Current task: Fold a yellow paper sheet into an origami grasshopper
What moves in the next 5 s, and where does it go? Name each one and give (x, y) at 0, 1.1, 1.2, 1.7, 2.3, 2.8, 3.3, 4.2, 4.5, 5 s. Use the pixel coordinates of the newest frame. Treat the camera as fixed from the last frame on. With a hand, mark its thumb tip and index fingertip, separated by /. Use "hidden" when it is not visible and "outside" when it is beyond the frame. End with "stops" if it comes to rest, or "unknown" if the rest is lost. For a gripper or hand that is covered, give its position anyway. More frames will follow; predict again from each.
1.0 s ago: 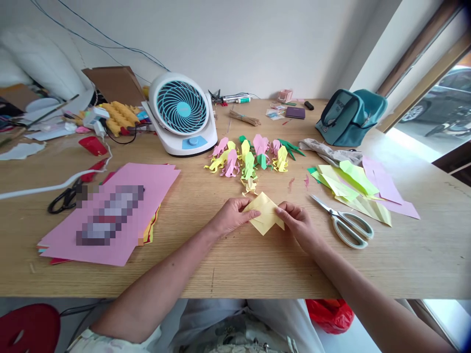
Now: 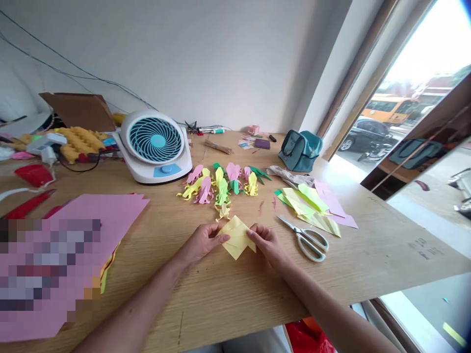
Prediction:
folded yellow origami paper: (238, 237) (240, 231) (240, 239) (231, 239) (229, 242) (229, 252) (235, 254) (231, 256) (232, 252) (232, 252)
left hand: (234, 236)/(232, 237) (220, 232)/(237, 219) (226, 238)/(242, 229) (233, 239)/(232, 229) (231, 242)/(231, 232) (228, 243)/(234, 236) (236, 253)/(239, 248) (233, 252)/(234, 255) (228, 255)/(233, 258) (225, 257)/(238, 256)
right hand: (247, 230)/(252, 241) (249, 229)/(248, 228) (247, 231)/(246, 227) (250, 232)/(250, 234) (244, 238)/(247, 241) (241, 250)/(239, 249) (245, 250)/(240, 244) (244, 255)/(240, 257) (245, 259)/(239, 262) (249, 265)/(240, 268)

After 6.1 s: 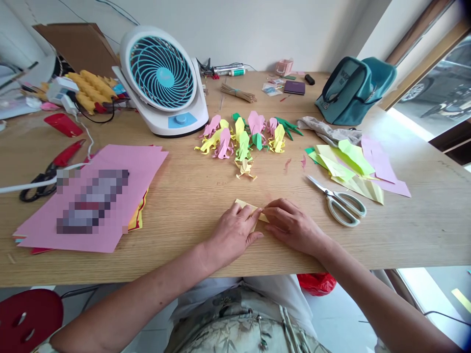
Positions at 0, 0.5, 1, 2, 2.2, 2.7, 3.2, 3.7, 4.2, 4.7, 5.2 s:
folded yellow origami paper: (251, 209) (250, 214) (250, 215) (250, 222) stops
left hand: (264, 235)/(261, 212) (252, 234)/(255, 220) (251, 232)/(254, 222) (241, 227)/(251, 227) (239, 228)/(252, 226) (240, 229)/(253, 224) (241, 229)/(253, 222) (241, 229)/(253, 223) (244, 227)/(253, 223) (244, 230)/(255, 223) (240, 233)/(255, 222)
right hand: (269, 224)/(261, 215) (268, 223)/(262, 223) (267, 223)/(260, 224) (266, 220)/(267, 225) (266, 218)/(268, 224) (266, 216)/(269, 221) (267, 217)/(269, 220) (267, 216)/(269, 219) (267, 218)/(267, 217) (272, 223)/(261, 219) (267, 232)/(261, 220)

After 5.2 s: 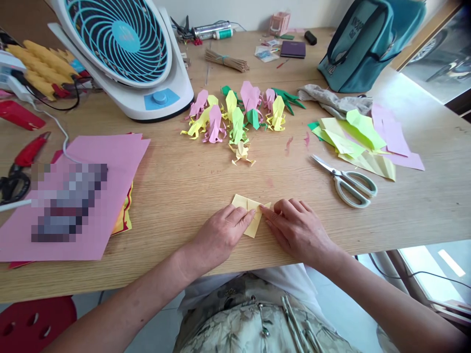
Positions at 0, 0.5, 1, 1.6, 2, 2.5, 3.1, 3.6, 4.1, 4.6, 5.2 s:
folded yellow origami paper: (249, 213) (249, 212) (251, 212) (248, 209) (249, 215) (248, 214) (253, 212) (255, 211) (260, 196) (266, 198) (263, 212)
left hand: (240, 226)/(256, 212) (240, 229)/(254, 215) (242, 227)/(253, 217) (253, 225)/(262, 211) (244, 218)/(248, 201) (254, 202)/(253, 202) (243, 193)/(256, 180) (250, 197)/(256, 180) (244, 184)/(241, 187) (246, 193)/(254, 196) (252, 207)/(257, 208)
right hand: (270, 222)/(262, 210) (266, 230)/(262, 209) (281, 216)/(270, 205) (274, 224)/(263, 210) (278, 219)/(267, 204) (274, 198)/(266, 183) (264, 207)/(262, 195) (265, 203)/(261, 194) (276, 201)/(271, 197) (282, 201)/(273, 197) (273, 224)/(265, 218)

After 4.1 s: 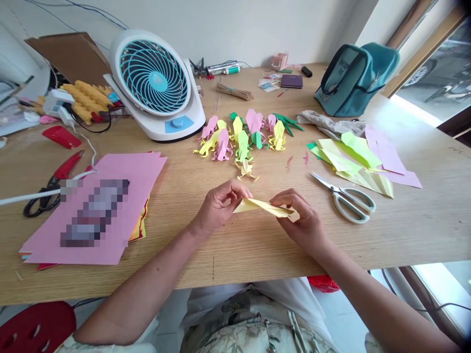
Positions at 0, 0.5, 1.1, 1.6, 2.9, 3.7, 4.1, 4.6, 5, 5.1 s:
folded yellow origami paper: (263, 208) (268, 211) (266, 224) (264, 224) (266, 220) stops
left hand: (248, 198)/(246, 199) (250, 205)/(258, 208) (255, 219)/(260, 220) (254, 237)/(262, 231) (262, 233)/(261, 237) (260, 226)/(261, 228) (258, 226)/(261, 229) (256, 242)/(265, 234) (253, 244)/(264, 234) (251, 246)/(266, 233)
right hand: (278, 213)/(272, 209) (283, 214)/(274, 210) (275, 235)/(268, 230) (275, 241)/(268, 238) (283, 232)/(281, 237) (280, 230)/(286, 233) (285, 228)/(286, 231) (290, 227)/(288, 232) (285, 249)/(271, 233) (281, 251)/(268, 234)

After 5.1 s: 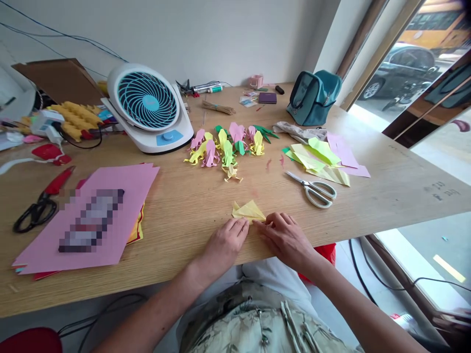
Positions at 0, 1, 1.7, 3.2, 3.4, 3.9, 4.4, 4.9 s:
folded yellow origami paper: (249, 212) (248, 212) (247, 212) (247, 222) (243, 219) (247, 217) (245, 215) (242, 213)
left hand: (239, 235)/(251, 224) (246, 241)/(252, 224) (251, 255)/(250, 224) (237, 226)/(237, 226) (231, 215)/(236, 217) (237, 227)/(242, 226) (236, 226)/(241, 223) (232, 221)/(237, 222)
right hand: (263, 236)/(252, 224) (267, 234)/(257, 221) (268, 234)/(259, 221) (257, 215)/(252, 209) (255, 222)/(251, 221) (256, 231)/(247, 229) (252, 227)/(250, 228) (249, 222)/(250, 226)

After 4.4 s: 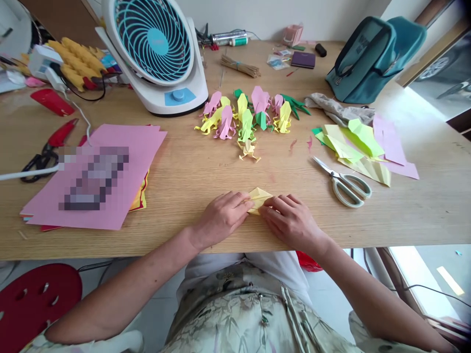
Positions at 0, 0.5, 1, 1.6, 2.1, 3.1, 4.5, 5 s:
left hand: (247, 211)/(253, 209) (243, 205)/(248, 207) (239, 203)/(241, 208) (238, 201)/(238, 206) (237, 199)/(247, 197) (240, 211)/(253, 204) (247, 249)/(254, 205) (245, 244)/(251, 201)
right hand: (265, 214)/(261, 215) (262, 208)/(262, 213) (261, 206)/(264, 212) (262, 203)/(266, 206) (263, 202)/(263, 203) (266, 204)/(261, 209) (259, 238)/(256, 207) (251, 229)/(251, 198)

